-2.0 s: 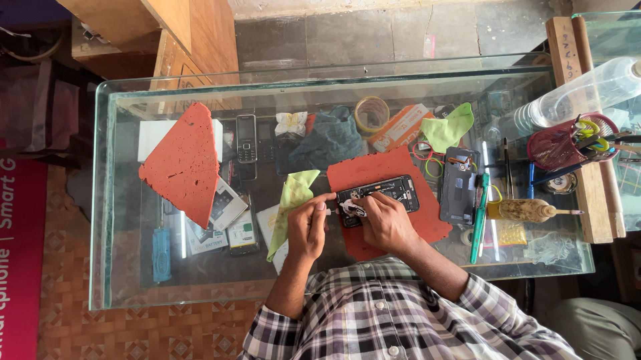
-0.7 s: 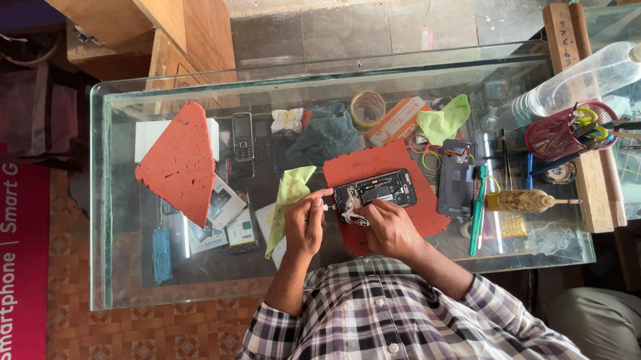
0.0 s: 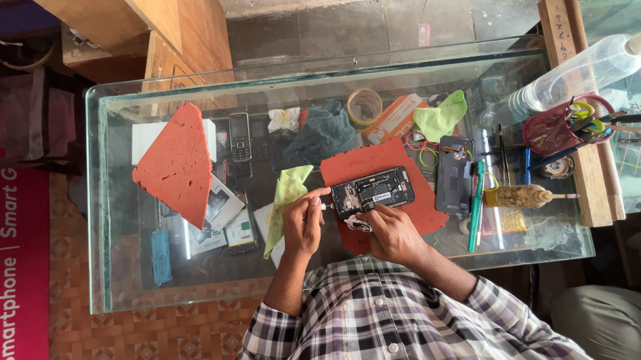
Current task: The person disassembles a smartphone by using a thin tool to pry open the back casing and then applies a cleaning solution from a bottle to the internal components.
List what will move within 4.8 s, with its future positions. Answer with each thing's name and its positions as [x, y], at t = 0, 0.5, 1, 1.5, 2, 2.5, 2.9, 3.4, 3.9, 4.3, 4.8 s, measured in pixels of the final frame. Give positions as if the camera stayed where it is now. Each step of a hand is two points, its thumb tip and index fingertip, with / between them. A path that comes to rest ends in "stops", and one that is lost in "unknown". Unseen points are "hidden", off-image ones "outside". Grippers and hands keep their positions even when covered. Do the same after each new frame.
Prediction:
glue tube: [358, 224] [362, 224] [370, 223] [380, 219] [392, 215] [404, 212] [413, 209] [423, 206] [438, 199] [429, 170] [423, 170]
right hand: [378, 234]/[362, 216] [383, 236]/[368, 219] [390, 233]/[375, 216] [399, 232]/[384, 209] [411, 229]/[396, 208] [421, 223]/[408, 206] [422, 216]/[417, 202] [433, 211]/[429, 204] [437, 200]/[442, 196] [428, 175]/[435, 164] [423, 176]/[429, 165]

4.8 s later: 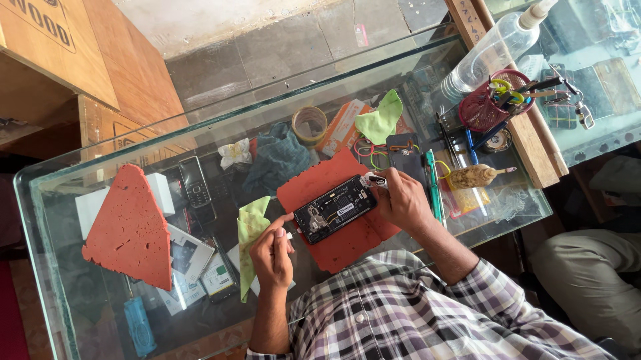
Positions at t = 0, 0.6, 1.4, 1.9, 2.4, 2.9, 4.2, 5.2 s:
glue tube: [376, 181] [382, 188] [391, 205] [392, 211] [333, 217] [316, 214] [334, 205] [351, 196]
left hand: [278, 230]/[291, 235] [279, 229]/[293, 229] [279, 229]/[294, 228] [282, 231]/[290, 246] [291, 232]/[298, 245] [291, 232]/[300, 219] [289, 234]/[295, 251] [289, 234]/[294, 251]
right hand: [377, 186]/[379, 175] [389, 194]/[387, 185] [399, 212]/[398, 205] [401, 217]/[397, 209] [336, 222]/[337, 211] [330, 221]/[325, 207] [347, 211]/[342, 200] [359, 201]/[360, 192]

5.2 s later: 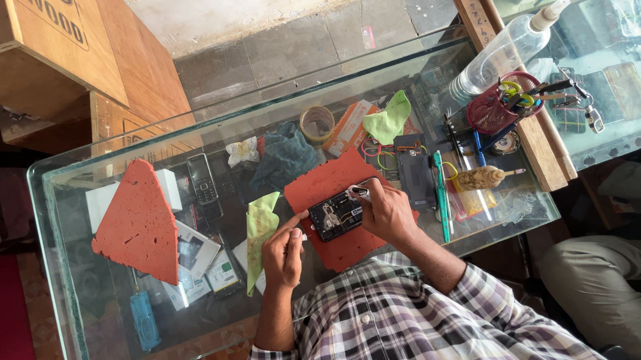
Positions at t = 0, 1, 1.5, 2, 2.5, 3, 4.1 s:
glue tube: [358, 193] [378, 185] [388, 181] [394, 181] [404, 203] [373, 223] [369, 245]
small white tube cap: [303, 237] [303, 238] [304, 237] [304, 238] [302, 237] [353, 233] [406, 232]
left hand: [295, 230]/[300, 248] [294, 230]/[298, 248] [295, 230]/[298, 249] [295, 230]/[299, 248] [294, 230]/[297, 247] [341, 233]/[357, 241] [389, 251]/[364, 231]
right hand: [365, 199]/[367, 190] [377, 187]/[386, 184] [386, 184]/[394, 181] [395, 185]/[405, 184] [400, 208]/[410, 202] [377, 245]/[377, 209] [409, 237]/[407, 223]

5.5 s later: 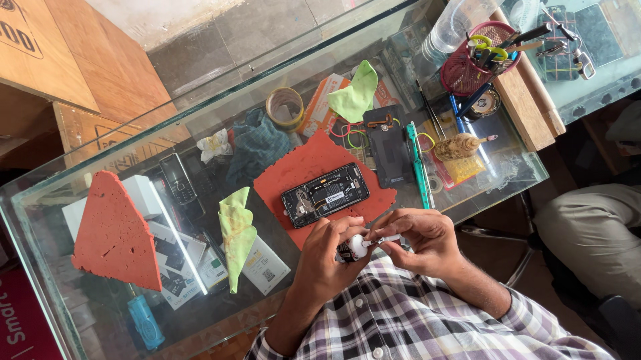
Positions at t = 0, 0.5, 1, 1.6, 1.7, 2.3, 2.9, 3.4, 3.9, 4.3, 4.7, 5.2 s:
glue tube: [353, 248] [352, 248] [352, 247] [352, 247] [349, 247] [354, 244] [361, 236] [362, 238] [469, 122] [502, 37] [507, 42] [507, 42]
small white tube cap: [390, 238] [389, 238] [389, 238] [385, 241] [382, 238] hidden hidden hidden hidden hidden [529, 34] [529, 34]
left hand: [373, 249]/[356, 220] [374, 251]/[357, 220] [374, 250]/[356, 219] [366, 251]/[356, 219] [362, 251]/[357, 218] [375, 253]/[362, 210] [379, 247]/[369, 204] [374, 248]/[375, 203] [346, 249]/[287, 192] [307, 236]/[247, 198] [305, 236]/[250, 199] [302, 240]/[246, 203]
right hand: [382, 247]/[377, 237] [383, 247]/[378, 237] [382, 247]/[377, 237] [378, 250]/[374, 240] [375, 251]/[370, 242] [366, 240]/[378, 239] [374, 239]/[379, 231] [369, 237]/[379, 234] [515, 142]/[507, 154] [519, 22]/[541, 29] outside/[599, 105] outside

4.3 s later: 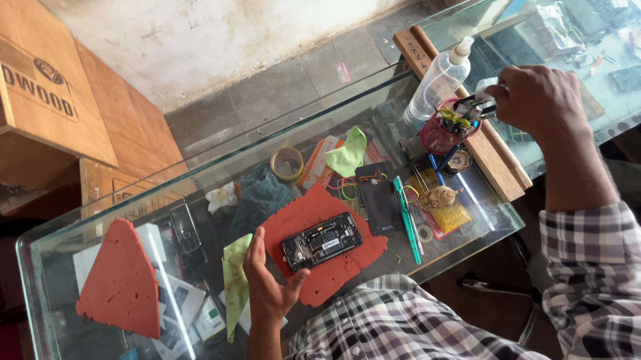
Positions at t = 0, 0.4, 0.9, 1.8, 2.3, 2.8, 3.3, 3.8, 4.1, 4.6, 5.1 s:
black phone display panel: [379, 198] [379, 198] [379, 198] [379, 198] [379, 198] [379, 198] [379, 198] [381, 200] [381, 196] [348, 233] [350, 282]
left hand: [309, 273]/[257, 235] [307, 273]/[259, 236] [305, 276]/[255, 239] [299, 269]/[252, 236] [301, 266]/[253, 234] [305, 263]/[257, 231] [316, 272]/[270, 230] [318, 272]/[278, 236] [320, 276]/[282, 240] [304, 282]/[295, 251] [320, 293]/[317, 292]
right hand: [488, 94]/[507, 100] [551, 162]/[524, 161] outside outside outside outside [421, 260]/[410, 248] [377, 218]/[403, 195] [372, 223]/[409, 188] [375, 248]/[367, 239] [365, 279]/[357, 258]

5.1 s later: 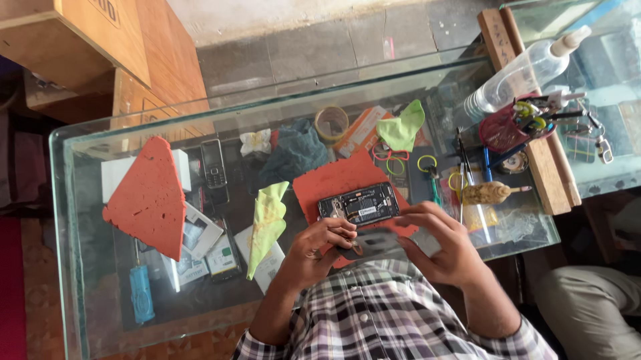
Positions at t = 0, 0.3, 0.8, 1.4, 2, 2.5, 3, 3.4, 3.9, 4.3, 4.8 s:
black phone display panel: [381, 243] [361, 258] [351, 263] [357, 259] [365, 258] [370, 252] [366, 246] [353, 238] [353, 243] [354, 239] [364, 238]
left hand: [347, 248]/[346, 246] [335, 263]/[342, 255] [332, 273]/[335, 259] [343, 265]/[350, 252] [349, 260]/[355, 251] [352, 255]/[365, 244] [355, 256]/[361, 242] [344, 241]/[342, 229] [344, 245]/[343, 232] [345, 242]/[346, 233] [340, 236]/[337, 222]
right hand: [402, 242]/[399, 220] [367, 273]/[354, 246] [358, 264]/[352, 250] [365, 259]/[357, 249] [369, 267]/[372, 258] [373, 247]/[372, 240] [371, 241]/[369, 233] [354, 221]/[347, 215] [365, 240]/[361, 228] [354, 223]/[353, 218] [344, 206]/[344, 201]

